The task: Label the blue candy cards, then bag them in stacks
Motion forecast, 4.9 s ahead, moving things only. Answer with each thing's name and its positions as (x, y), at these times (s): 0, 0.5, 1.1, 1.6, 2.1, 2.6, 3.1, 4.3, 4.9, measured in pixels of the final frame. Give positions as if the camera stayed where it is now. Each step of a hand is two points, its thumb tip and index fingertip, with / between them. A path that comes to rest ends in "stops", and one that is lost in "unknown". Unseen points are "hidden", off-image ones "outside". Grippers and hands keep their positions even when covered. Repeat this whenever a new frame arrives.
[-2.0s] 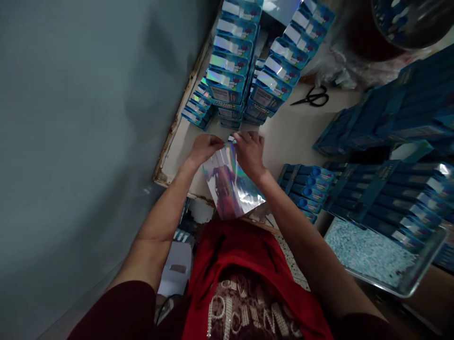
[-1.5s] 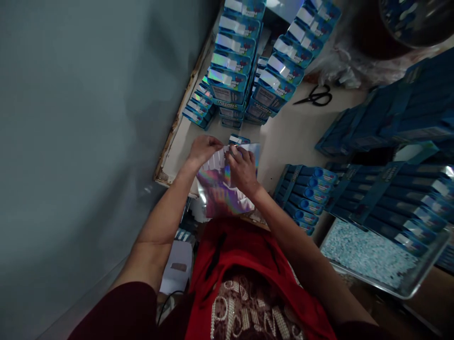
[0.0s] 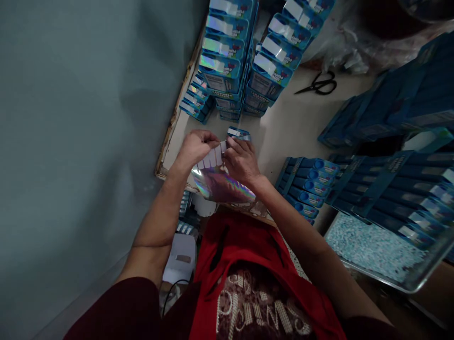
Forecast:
holographic sticker sheet: (220, 176) (219, 156) (221, 156) (221, 156) (221, 156) (221, 156) (221, 156) (219, 171) (220, 165)
holographic label strip: hidden (241, 173) (311, 179) (315, 164) (324, 165) stops
holographic label strip: hidden hidden hidden hidden hidden (332, 178) (314, 174) stops
left hand: (218, 143)/(219, 144) (211, 123)/(208, 119) (309, 176)/(293, 174) (314, 160)/(302, 162) unknown
right hand: (224, 158)/(223, 158) (243, 173)/(243, 175) (324, 181)/(318, 185) (328, 164)/(324, 169) (337, 165)/(350, 174) (347, 173)/(355, 174) (326, 174)/(341, 179) (241, 146)/(235, 141) (223, 159)/(218, 150)

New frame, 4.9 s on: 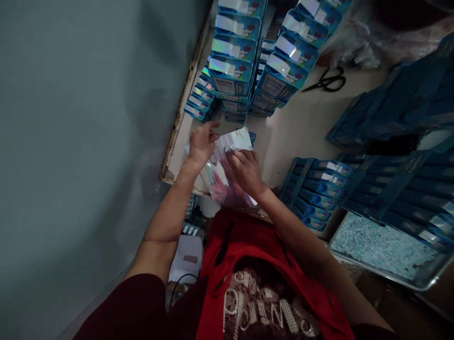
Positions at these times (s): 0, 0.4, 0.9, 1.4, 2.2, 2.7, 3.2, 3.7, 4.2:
holographic sticker sheet: (227, 168) (233, 167) (236, 163) (236, 163) (236, 163) (236, 163) (236, 168) (232, 177) (226, 172)
holographic label strip: hidden (269, 181) (325, 195) (318, 187) (324, 189) stops
holographic label strip: hidden hidden hidden hidden (326, 209) (315, 199) stops
left hand: (216, 137)/(221, 127) (257, 156)/(254, 159) (321, 190)/(309, 191) (316, 184)/(302, 181) (317, 203)/(304, 206) (311, 195)/(300, 196) (230, 138)/(225, 131) (227, 139)/(226, 140) (225, 141)/(222, 140)
right hand: (232, 163)/(226, 154) (274, 185)/(272, 188) (336, 195)/(327, 200) (328, 186)/(338, 193) (334, 206)/(342, 209) (323, 199)/(336, 206) (328, 197)/(335, 197) (239, 139)/(233, 130) (252, 179)/(250, 175)

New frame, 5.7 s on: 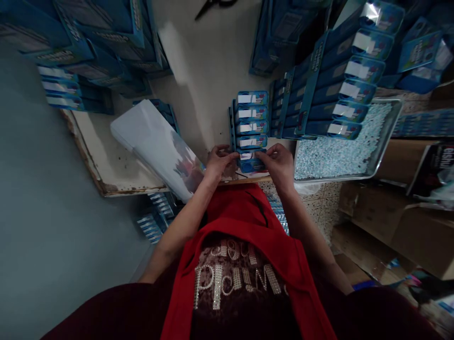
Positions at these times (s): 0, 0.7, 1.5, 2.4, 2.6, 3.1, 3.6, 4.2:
holographic sticker sheet: (157, 148) (157, 148) (157, 148) (157, 148) (163, 153) (164, 157) (163, 162) (166, 162)
bundle of six blue candy packs: (250, 132) (250, 132) (250, 132) (205, 60) stops
holographic label strip: (244, 98) (244, 98) (244, 98) (185, 18) stops
holographic label strip: (245, 113) (245, 113) (245, 113) (191, 36) stops
holographic label strip: (245, 127) (245, 127) (245, 127) (195, 51) stops
holographic label strip: (245, 142) (245, 142) (245, 142) (201, 68) stops
holographic label strip: (245, 156) (247, 156) (247, 156) (205, 83) stops
holographic label strip: hidden (247, 174) (250, 167) (210, 97) stops
left hand: (236, 152)/(228, 147) (238, 174)/(234, 179) (238, 161)/(227, 156) (181, 78)/(180, 72) (147, 115)/(133, 106) (136, 110)/(136, 113) (141, 116)/(140, 117) (139, 118)/(138, 122)
right hand: (255, 151)/(268, 157) (253, 174)/(267, 168) (258, 164)/(269, 152) (213, 70)/(214, 63) (177, 106)/(173, 102) (151, 109)/(142, 99) (162, 123)/(147, 108) (167, 127)/(148, 114)

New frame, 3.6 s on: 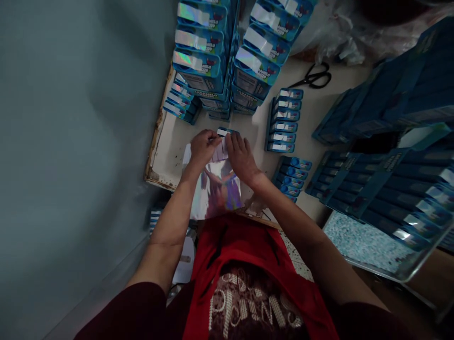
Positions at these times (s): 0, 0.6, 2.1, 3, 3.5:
holographic sticker sheet: (216, 181) (219, 183) (214, 172) (214, 172) (208, 185)
left hand: (219, 140)/(218, 141) (220, 143)/(217, 146) (289, 156)/(285, 159) (288, 156)/(285, 161) (194, 175)/(173, 169)
right hand: (232, 151)/(226, 136) (235, 157)/(225, 141) (304, 162)/(301, 166) (304, 160)/(313, 161) (217, 177)/(222, 173)

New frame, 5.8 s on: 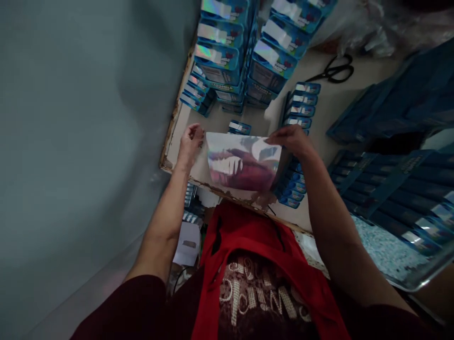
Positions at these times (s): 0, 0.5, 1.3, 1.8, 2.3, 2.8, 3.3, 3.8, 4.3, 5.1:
holographic sticker sheet: (243, 161) (238, 157) (235, 163) (239, 154) (240, 148) (240, 148) (240, 148) (239, 149) stops
holographic label strip: hidden hidden hidden (230, 166) (293, 189) (306, 170) (304, 168) hidden hidden hidden
left hand: (207, 129)/(203, 131) (205, 139)/(207, 140) (205, 137)/(204, 142) (201, 126)/(202, 132) (289, 183)/(277, 180) (294, 164)/(292, 166) (291, 165)/(291, 162) (208, 142)/(201, 142) (208, 140)/(205, 142) (207, 131)/(204, 137)
right hand: (263, 139)/(268, 139) (216, 137)/(211, 127) (216, 155)/(215, 148) (237, 170)/(243, 156) (293, 193)/(299, 183) (310, 168)/(317, 172) (309, 165)/(317, 173) (233, 149)/(233, 148) (210, 138)/(212, 137) (204, 150)/(214, 151)

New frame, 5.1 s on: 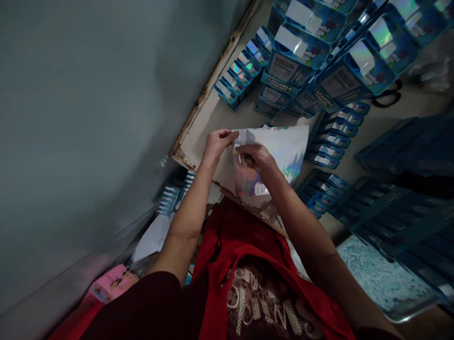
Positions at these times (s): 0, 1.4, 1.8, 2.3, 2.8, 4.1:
holographic sticker sheet: (270, 160) (271, 149) (271, 149) (271, 149) (271, 149) (261, 155)
holographic label strip: (240, 146) (324, 207) (328, 216) (331, 203) (326, 199) (322, 200)
left hand: (239, 130)/(234, 135) (299, 197)/(290, 198) (305, 204)/(298, 204) (313, 193)/(306, 193) (312, 190)/(304, 190) (236, 126)/(232, 131)
right hand: (235, 151)/(244, 154) (308, 214)/(303, 194) (317, 211)/(308, 207) (328, 203)/(325, 205) (324, 199)/(321, 201) (238, 133)/(237, 123)

